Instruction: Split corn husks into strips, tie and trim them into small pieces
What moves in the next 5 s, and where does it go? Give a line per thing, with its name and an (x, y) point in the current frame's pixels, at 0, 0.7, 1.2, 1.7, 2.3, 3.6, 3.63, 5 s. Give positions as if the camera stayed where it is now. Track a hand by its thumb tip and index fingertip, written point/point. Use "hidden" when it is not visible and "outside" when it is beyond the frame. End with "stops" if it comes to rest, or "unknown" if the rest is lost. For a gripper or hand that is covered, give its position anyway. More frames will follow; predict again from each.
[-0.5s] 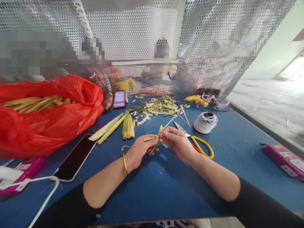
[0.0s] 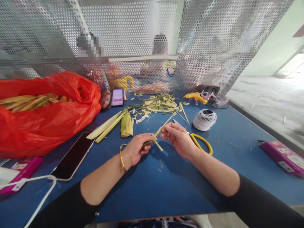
small knotted corn husk piece: (154, 138) (152, 138) (146, 136) (146, 136) (149, 130) (152, 133) (152, 133) (144, 127)
scissors with red and yellow handles: (192, 136) (192, 136) (189, 137) (190, 134) (187, 147) (181, 150) (181, 150) (179, 144)
left hand: (157, 138)/(156, 138) (156, 136)/(156, 139) (150, 132)/(150, 135) (150, 132)/(151, 135) (153, 130)/(150, 133) (157, 133)/(155, 136) (157, 133)/(155, 136) (151, 131)/(151, 130)
right hand: (165, 126)/(166, 131) (166, 124)/(167, 127) (196, 146)/(193, 139) (193, 141)/(192, 129) (195, 157)/(173, 146) (173, 155)/(173, 159) (172, 156)/(173, 159) (178, 149)/(172, 136)

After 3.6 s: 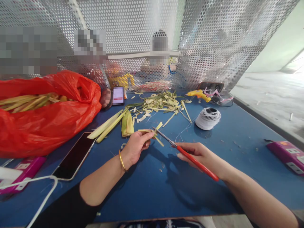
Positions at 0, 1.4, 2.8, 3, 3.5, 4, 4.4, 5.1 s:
small knotted corn husk piece: (153, 133) (145, 127) (148, 126) (147, 125) (148, 125) stops
scissors with red and yellow handles: (183, 152) (181, 145) (186, 144) (186, 145) (184, 151) stops
left hand: (158, 133)/(156, 136) (152, 131)/(152, 130) (147, 126)/(147, 126) (146, 125)/(145, 125) (149, 126)/(144, 124) (153, 130)/(147, 128) (153, 130)/(146, 130) (152, 129)/(145, 127)
right hand: (174, 157)/(175, 160) (180, 150)/(174, 136) (180, 153)/(176, 137) (178, 156)/(174, 141) (180, 156)/(174, 156) (179, 150)/(173, 157) (178, 151)/(179, 163) (174, 155)/(170, 156)

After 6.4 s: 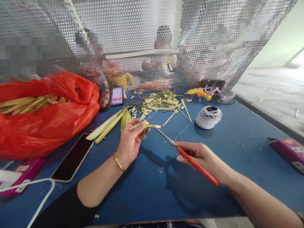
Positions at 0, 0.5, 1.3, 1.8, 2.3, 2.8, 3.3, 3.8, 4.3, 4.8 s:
small knotted corn husk piece: (145, 125) (146, 125) (150, 131) (152, 137) (151, 137) (158, 128) (156, 123) (164, 117) (160, 126) (155, 120)
scissors with red and yellow handles: (182, 152) (181, 152) (186, 149) (186, 153) (185, 154) (185, 139) (179, 146) stops
left hand: (144, 125)/(140, 121) (146, 126)/(145, 126) (149, 129)/(153, 133) (152, 134)/(153, 138) (151, 133)/(151, 134) (155, 133)/(155, 129) (156, 133)/(154, 129) (153, 123)/(155, 122) (163, 129)/(161, 128) (158, 122)/(155, 121)
right hand: (175, 160)/(172, 157) (174, 159)/(171, 155) (180, 160)/(172, 151) (179, 163)/(176, 161) (178, 162)/(174, 160) (183, 143)/(182, 135) (173, 144)/(170, 141) (159, 124)/(161, 131) (161, 131)/(163, 139) (168, 132)/(168, 132)

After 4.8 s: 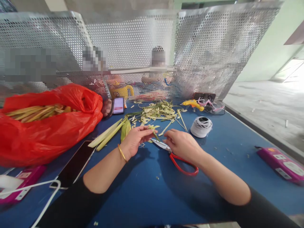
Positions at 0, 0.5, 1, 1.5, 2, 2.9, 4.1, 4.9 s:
small knotted corn husk piece: (153, 129) (151, 129) (151, 128) (148, 125) (144, 122) stops
scissors with red and yellow handles: (174, 154) (173, 153) (170, 148) (172, 132) (168, 139) stops
left hand: (156, 130)/(153, 129) (153, 129)/(153, 131) (148, 127)/(150, 129) (151, 126)/(151, 124) (148, 122)/(144, 120) (148, 126)/(145, 121) (147, 124)/(143, 120) (149, 125)/(143, 122)
right hand: (165, 140)/(165, 140) (181, 156)/(175, 151) (178, 152)/(169, 143) (167, 139)/(165, 130) (162, 146)/(161, 144) (163, 147)/(165, 149) (162, 148)/(162, 140) (162, 144)/(163, 145)

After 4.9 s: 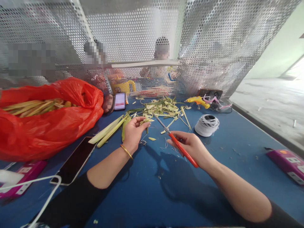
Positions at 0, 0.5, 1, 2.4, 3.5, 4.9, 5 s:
small knotted corn husk piece: (147, 120) (147, 120) (147, 120) (146, 123) (147, 122) (168, 136) (167, 137)
scissors with red and yellow handles: (174, 139) (175, 138) (174, 142) (174, 144) (173, 142) (169, 153) (169, 153)
left hand: (151, 122)/(145, 119) (150, 120)/(147, 119) (150, 121)/(145, 119) (152, 123)/(146, 120) (147, 122)/(147, 123) (168, 136)/(167, 141) (172, 141)/(170, 144)
right hand: (165, 143)/(166, 144) (169, 139)/(168, 142) (168, 142)/(169, 151) (172, 135)/(165, 148) (171, 143)/(172, 138) (168, 137)/(171, 140) (168, 138)/(169, 140)

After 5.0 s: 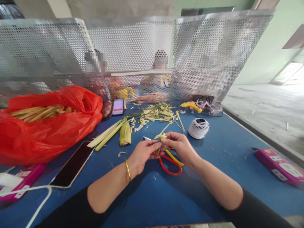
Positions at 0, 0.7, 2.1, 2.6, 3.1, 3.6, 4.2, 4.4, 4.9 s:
small knotted corn husk piece: (161, 138) (160, 138) (159, 145) (155, 137) (152, 147) hidden hidden hidden hidden
left hand: (165, 142)/(164, 145) (156, 143)/(156, 141) (163, 145)/(161, 145) (153, 136)/(151, 138) (142, 128)/(140, 128) (116, 117)/(117, 116) (104, 130)/(105, 128) (104, 128)/(107, 130) (108, 130)/(110, 132)
right hand: (161, 139)/(163, 141) (163, 133)/(163, 141) (158, 143)/(161, 144) (160, 137)/(162, 142) (157, 154)/(160, 159) (161, 151)/(164, 149) stops

